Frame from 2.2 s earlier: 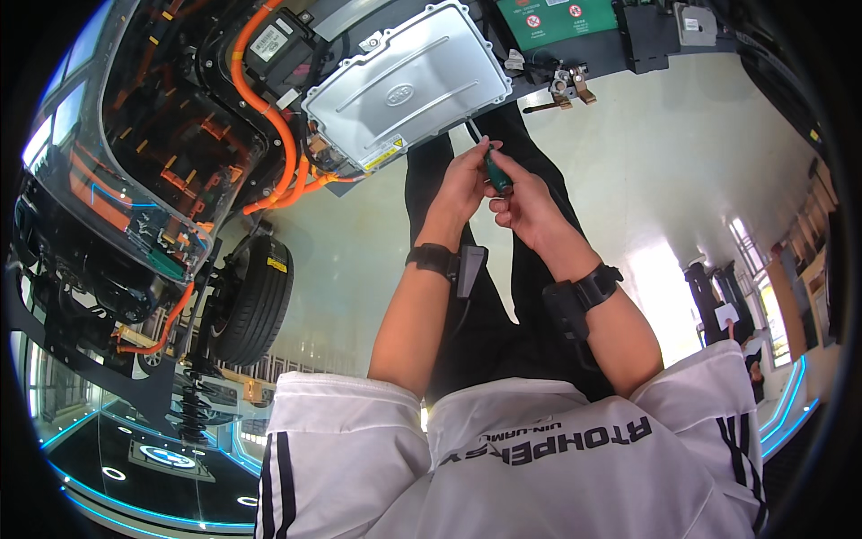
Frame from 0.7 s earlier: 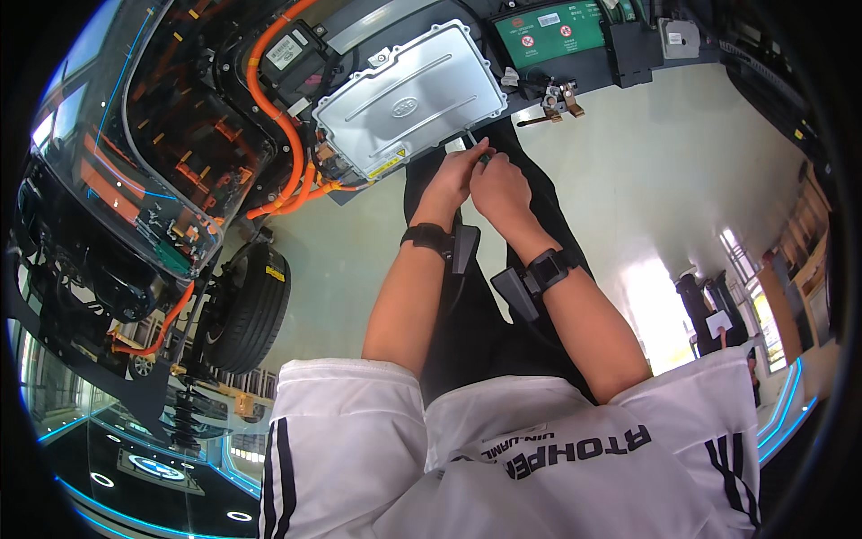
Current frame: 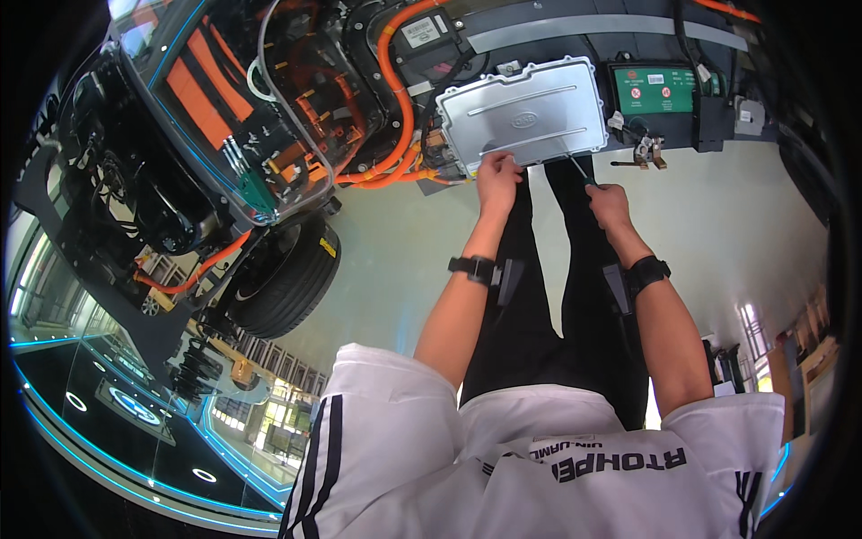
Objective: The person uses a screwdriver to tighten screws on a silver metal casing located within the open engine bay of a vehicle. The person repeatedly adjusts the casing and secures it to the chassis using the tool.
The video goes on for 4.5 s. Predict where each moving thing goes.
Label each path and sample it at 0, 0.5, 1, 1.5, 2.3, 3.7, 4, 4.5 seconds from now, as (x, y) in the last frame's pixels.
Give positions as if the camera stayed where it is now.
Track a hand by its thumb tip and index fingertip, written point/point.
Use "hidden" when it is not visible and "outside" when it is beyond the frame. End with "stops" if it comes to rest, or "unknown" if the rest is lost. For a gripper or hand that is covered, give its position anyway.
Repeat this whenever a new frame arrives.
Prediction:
green-handled screwdriver: (589, 185) (587, 179) (583, 188) (611, 265) (596, 265) (541, 200) stops
small metal screw: hidden hidden (488, 182) (581, 195) (557, 203) (532, 164) (546, 164) (547, 166)
left hand: (510, 157)/(512, 156) (302, 193)/(301, 200) (477, 186)/(477, 187) (573, 192)/(583, 194) (551, 195)/(557, 200) (529, 164)/(542, 175) (537, 189)/(546, 199) (543, 189)/(553, 199)
right hand: (588, 185)/(591, 194) (587, 182)/(595, 195) (578, 199)/(581, 203) (612, 285)/(613, 262) (597, 287)/(606, 257) (540, 213)/(543, 207) (548, 198)/(537, 204) (556, 203)/(542, 207)

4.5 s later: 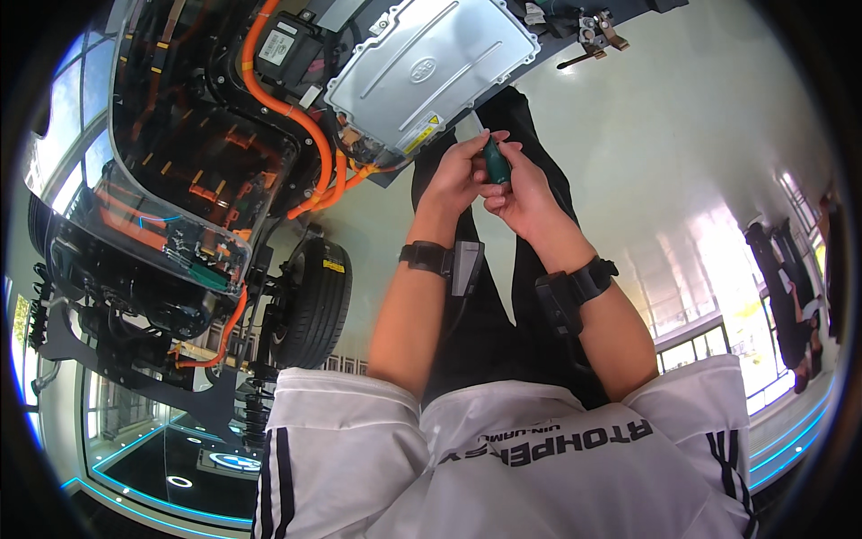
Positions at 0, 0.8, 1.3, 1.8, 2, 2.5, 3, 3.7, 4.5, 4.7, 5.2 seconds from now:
right hand: (501, 147)/(484, 160) (505, 148)/(490, 162) (508, 149)/(492, 164) (510, 146)/(500, 160) (504, 150)/(497, 166) (499, 150)/(496, 172) (495, 148)/(489, 168) (492, 150)/(485, 171) (491, 154)/(488, 173) (492, 153)/(489, 175) (506, 149)/(499, 176)

